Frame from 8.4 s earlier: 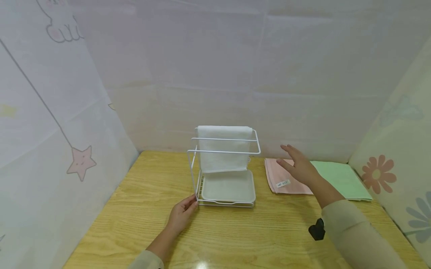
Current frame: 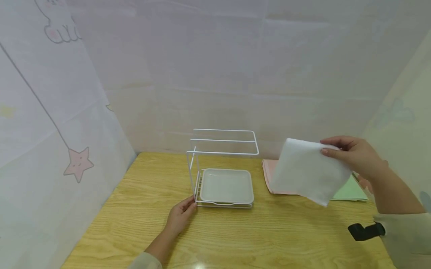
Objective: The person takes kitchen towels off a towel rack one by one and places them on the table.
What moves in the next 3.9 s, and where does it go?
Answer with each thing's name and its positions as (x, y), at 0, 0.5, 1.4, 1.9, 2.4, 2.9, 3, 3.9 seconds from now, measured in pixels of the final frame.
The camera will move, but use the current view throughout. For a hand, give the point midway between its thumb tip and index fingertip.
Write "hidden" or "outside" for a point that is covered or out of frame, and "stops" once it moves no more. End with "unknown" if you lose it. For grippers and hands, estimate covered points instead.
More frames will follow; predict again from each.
white kitchen towel: hidden (307, 193) (306, 220) (302, 213) (298, 219) (297, 228) stops

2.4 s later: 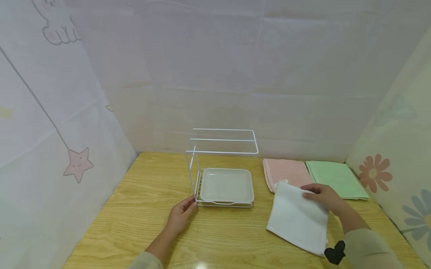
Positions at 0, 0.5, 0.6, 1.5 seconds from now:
white kitchen towel: (299, 218) (298, 228) stops

